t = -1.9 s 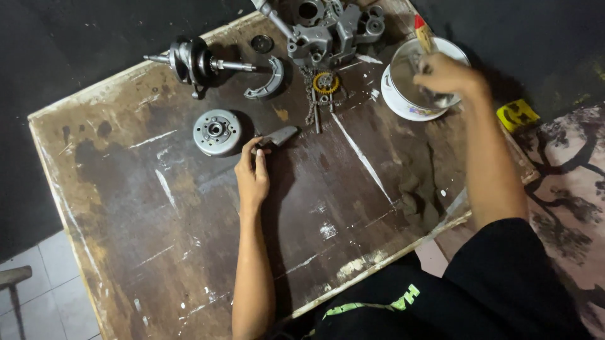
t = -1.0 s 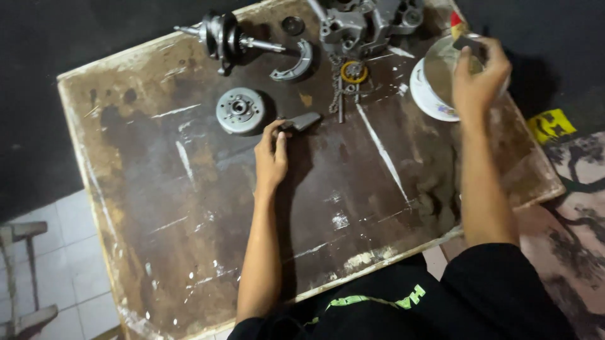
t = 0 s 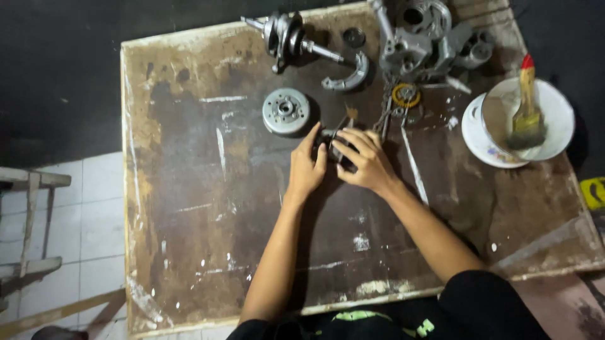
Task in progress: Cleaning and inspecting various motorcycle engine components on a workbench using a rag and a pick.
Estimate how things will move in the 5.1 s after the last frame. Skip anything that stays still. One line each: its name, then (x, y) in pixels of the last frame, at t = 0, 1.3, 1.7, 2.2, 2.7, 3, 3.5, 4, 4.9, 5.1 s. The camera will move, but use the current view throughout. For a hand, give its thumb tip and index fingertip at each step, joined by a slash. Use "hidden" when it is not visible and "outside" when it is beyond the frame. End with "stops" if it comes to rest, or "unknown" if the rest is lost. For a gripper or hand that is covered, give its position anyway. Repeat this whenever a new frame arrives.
folded dark gray sandpaper: (340, 144) (340, 140) (352, 115) (354, 114) (337, 136) (338, 135) (343, 125) (342, 126) (343, 126) (346, 120)
right hand: (340, 165)/(336, 140) (339, 158)/(337, 124) (342, 149)/(343, 116) (341, 150)/(341, 119) (340, 153)/(332, 133) (341, 151)/(335, 134) (349, 136)/(349, 120) (346, 140)/(346, 128) (351, 140)/(343, 119) (352, 140)/(344, 119)

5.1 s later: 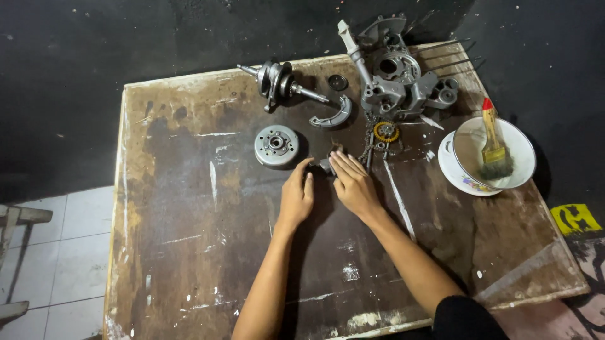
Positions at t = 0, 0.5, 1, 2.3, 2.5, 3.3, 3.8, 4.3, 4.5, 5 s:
folded dark gray sandpaper: (335, 159) (337, 153) (336, 156) (327, 167) (325, 170) (325, 173) (326, 172) (335, 158) (333, 158) (327, 170)
right hand: (341, 176)/(333, 157) (339, 177)/(331, 156) (337, 180)/(330, 158) (332, 185)/(322, 167) (334, 182)/(324, 166) (335, 183)/(323, 168) (335, 179)/(326, 163) (337, 178)/(331, 159) (334, 184)/(323, 169) (335, 188)/(321, 174)

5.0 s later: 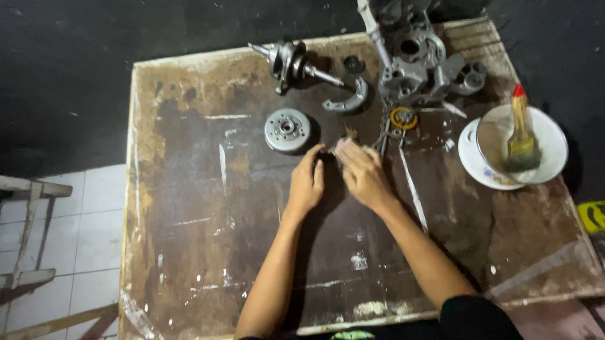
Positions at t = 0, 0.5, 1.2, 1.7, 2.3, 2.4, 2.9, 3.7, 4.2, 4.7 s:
right hand: (346, 172)/(333, 158) (344, 174)/(332, 158) (347, 167)/(341, 147) (344, 167)/(331, 152) (348, 171)/(345, 152) (341, 182)/(332, 163) (342, 178)/(333, 161) (347, 176)/(342, 152) stops

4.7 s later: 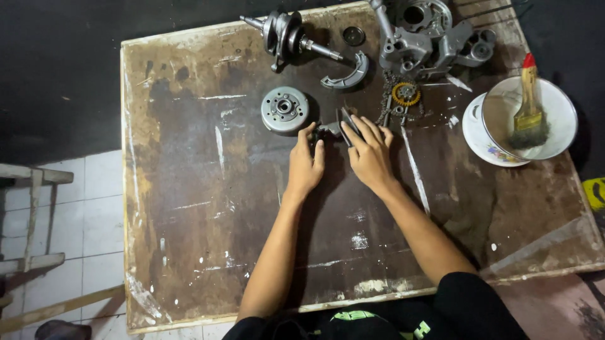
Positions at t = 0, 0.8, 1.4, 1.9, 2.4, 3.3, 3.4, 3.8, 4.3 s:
folded dark gray sandpaper: (346, 125) (339, 129) (332, 137) (523, 107) (483, 120) (331, 141) (336, 134) (334, 144) (335, 140)
right hand: (352, 144)/(343, 124) (345, 144)/(340, 129) (347, 150)/(338, 128) (532, 109)/(537, 94) (492, 140)/(485, 138) (342, 150)/(329, 133) (342, 150)/(331, 130) stops

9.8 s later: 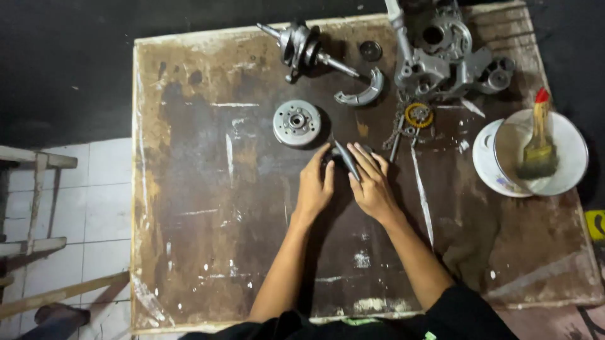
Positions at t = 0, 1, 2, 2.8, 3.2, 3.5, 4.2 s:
folded dark gray sandpaper: (347, 161) (343, 167) (362, 154) (534, 164) (506, 173) (508, 169) (515, 160)
gray metal lever with black end: (335, 153) (332, 157) (344, 157) (372, 136) stops
round silver flywheel: (297, 123) (297, 123) (297, 123) (297, 123) (301, 147) (307, 160) (302, 164)
left hand: (331, 162)/(328, 144) (332, 166)/(328, 151) (330, 162)/(326, 149) (310, 167)/(263, 122) (309, 178)/(281, 126) (322, 189)/(286, 139) (291, 168)/(284, 149)
right hand: (351, 174)/(347, 155) (348, 178)/(345, 161) (360, 168)/(362, 152) (519, 172)/(531, 176) (503, 168)/(507, 171) (498, 172)/(503, 171) (501, 167)/(518, 160)

